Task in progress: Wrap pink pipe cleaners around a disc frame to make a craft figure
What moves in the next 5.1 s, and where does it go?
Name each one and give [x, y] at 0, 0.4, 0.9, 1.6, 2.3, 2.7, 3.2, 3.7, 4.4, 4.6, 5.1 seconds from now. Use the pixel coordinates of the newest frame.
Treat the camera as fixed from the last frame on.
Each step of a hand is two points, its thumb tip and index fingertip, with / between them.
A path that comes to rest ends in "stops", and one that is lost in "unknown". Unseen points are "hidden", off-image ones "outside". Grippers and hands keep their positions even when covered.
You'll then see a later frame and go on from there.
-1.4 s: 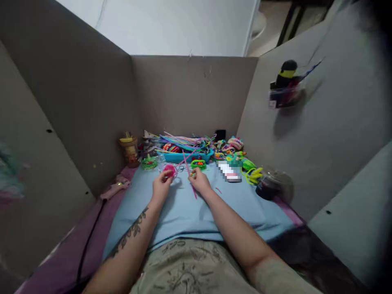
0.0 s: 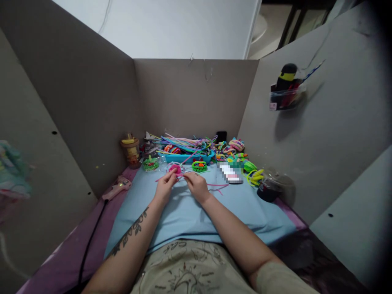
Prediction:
pink woven disc frame: [175, 170] [172, 172] [176, 173] [178, 175] [180, 176] [179, 177] [179, 177] [180, 178] [181, 175] stops
long pink pipe cleaner: [207, 184] [209, 187] [209, 189] [209, 187] [210, 188] stops
left hand: [176, 174]/[177, 169] [178, 177]/[175, 170] [182, 178]/[179, 172] [181, 180]/[183, 178] [182, 182]/[184, 181] [182, 182]/[183, 184] [181, 182]/[182, 183] [182, 183]/[188, 178] [178, 178]/[173, 172] stops
right hand: [185, 178]/[182, 176] [186, 177]/[182, 175] [183, 178]/[181, 180] [184, 180]/[181, 181] [186, 179]/[183, 180] [185, 180]/[183, 181] [185, 179]/[184, 181] [188, 180]/[185, 184] [188, 176]/[187, 178] [186, 177]/[186, 178] [185, 181]/[184, 180]

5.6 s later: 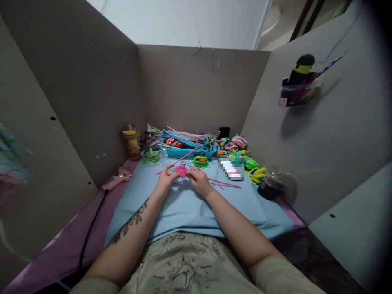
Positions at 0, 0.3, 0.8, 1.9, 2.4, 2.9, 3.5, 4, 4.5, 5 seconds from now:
pink woven disc frame: [181, 171] [182, 172] [180, 167] [184, 165] [182, 165] [182, 167] [165, 159] [169, 161] [175, 162] [177, 163]
long pink pipe cleaner: [213, 180] [212, 181] [211, 180] [214, 182] [211, 182] [211, 181] [190, 166] [192, 154] [193, 159] [192, 169]
left hand: [180, 173]/[175, 166] [182, 173]/[178, 166] [180, 171]/[176, 163] [178, 171]/[174, 160] [183, 173]/[184, 169] [184, 173]/[184, 170] [170, 165]/[168, 162] [173, 166]/[171, 164] [179, 169]/[177, 167] [179, 170]/[178, 167]
right hand: [188, 175]/[184, 177] [189, 177]/[184, 179] [187, 174]/[186, 176] [189, 170]/[189, 173] [187, 171]/[187, 176] [187, 172]/[185, 175] [200, 166]/[198, 166] [204, 157]/[201, 156] [197, 158]/[197, 160] [179, 173]/[182, 169]

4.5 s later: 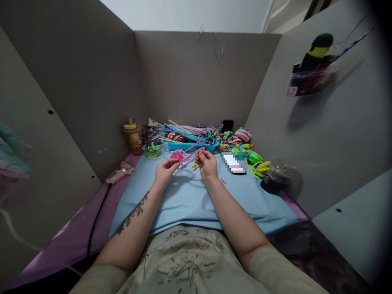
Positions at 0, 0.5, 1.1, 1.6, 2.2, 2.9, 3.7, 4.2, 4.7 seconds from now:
pink woven disc frame: [177, 156] [178, 157] [162, 152] [166, 155] [178, 156] [175, 156] [179, 158] stops
long pink pipe cleaner: [195, 153] [193, 163] [176, 176] [178, 188] [194, 176] [195, 162] [179, 144] [175, 146] [169, 160]
left hand: [180, 163]/[178, 161] [181, 164]/[180, 161] [168, 156]/[166, 155] [171, 158]/[169, 156] [182, 164]/[180, 161] [179, 162]/[177, 160] [182, 165]/[181, 163] stops
right hand: [199, 151]/[199, 153] [180, 167]/[183, 163] [175, 179]/[172, 170] [188, 162]/[186, 163] [185, 161]/[184, 163] [183, 164]/[179, 161] [184, 162]/[183, 164] [183, 163]/[183, 164] [187, 162]/[185, 165]

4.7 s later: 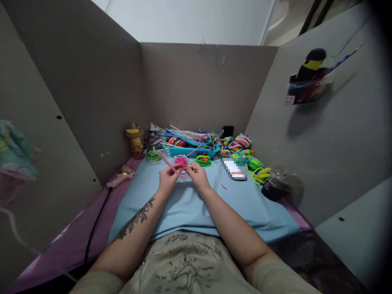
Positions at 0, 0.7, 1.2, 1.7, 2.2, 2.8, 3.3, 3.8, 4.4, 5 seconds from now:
pink woven disc frame: [180, 163] [175, 162] [179, 162] [183, 164] [180, 164] [183, 166] [186, 164] [182, 162] [186, 160] [191, 170]
long pink pipe cleaner: [170, 165] [190, 146] [192, 151] [174, 158] [183, 152] [183, 152] [183, 154] [180, 153] [190, 156] [200, 173]
left hand: [182, 169]/[181, 166] [179, 167]/[176, 166] [182, 169]/[179, 166] [185, 171]/[183, 170] [183, 170]/[181, 169] [186, 173]/[183, 171] [186, 174]/[183, 167] [184, 169]/[182, 168] [188, 166]/[185, 164] [188, 177]/[186, 174]
right hand: [187, 167]/[185, 171] [187, 170]/[185, 171] [183, 169]/[184, 168] [185, 167]/[188, 172] [187, 167]/[188, 168] [189, 166]/[191, 166] [192, 163]/[198, 160] [188, 165]/[193, 162] [194, 162]/[197, 160] [196, 163]/[195, 161]

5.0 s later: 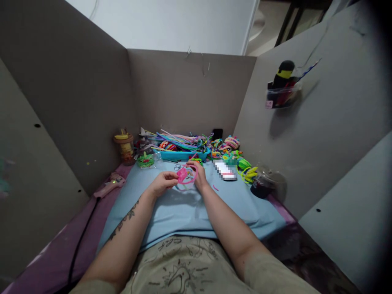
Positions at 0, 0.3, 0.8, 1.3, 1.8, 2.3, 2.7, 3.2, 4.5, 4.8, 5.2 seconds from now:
pink woven disc frame: [183, 174] [170, 162] [173, 163] [176, 165] [156, 158] [171, 162] [175, 164] [174, 164] [177, 166] [178, 166] [175, 164]
long pink pipe cleaner: [192, 176] [195, 164] [192, 175] [189, 173] [166, 184] [175, 177] [177, 179] [176, 179] [181, 203] [190, 200] [187, 198]
left hand: [180, 181]/[178, 178] [173, 169]/[171, 166] [176, 172]/[174, 169] [177, 173]/[177, 171] [161, 163]/[158, 161] [174, 169]/[172, 167] [177, 172]/[176, 170] [177, 172]/[176, 169] [179, 174]/[178, 172] [180, 175]/[179, 172] [177, 171]/[176, 169]
right hand: [188, 167]/[187, 164] [202, 159]/[200, 156] [190, 164]/[189, 164] [178, 174]/[179, 174] [172, 192]/[169, 185] [180, 171]/[180, 172] [183, 170]/[181, 170] [183, 169]/[182, 171] [182, 169]/[182, 171] [181, 170]/[183, 174] [182, 170]/[181, 169]

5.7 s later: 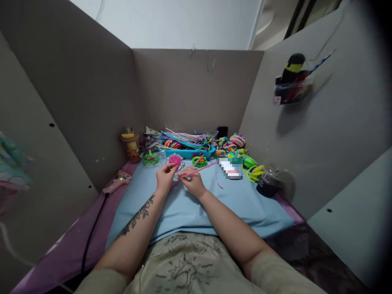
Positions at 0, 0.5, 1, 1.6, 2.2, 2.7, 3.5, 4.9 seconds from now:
pink woven disc frame: [175, 160] [179, 162] [193, 158] [192, 158] [180, 164] [181, 168] [184, 163] [179, 170]
long pink pipe cleaner: [195, 171] [198, 167] [199, 153] [183, 165] [180, 158] [184, 153] [179, 156] [174, 155]
left hand: [178, 166]/[176, 165] [180, 168]/[179, 167] [193, 165]/[191, 165] [172, 173]/[173, 171] [180, 167]/[176, 161] [182, 170]/[178, 163] [183, 171]/[180, 169] [179, 168]/[172, 167]
right hand: [179, 175]/[179, 176] [181, 169]/[184, 167] [194, 162]/[196, 167] [195, 162]/[198, 167] [185, 167]/[189, 172] [188, 165]/[189, 168] [190, 163]/[190, 168] [183, 169]/[184, 172]

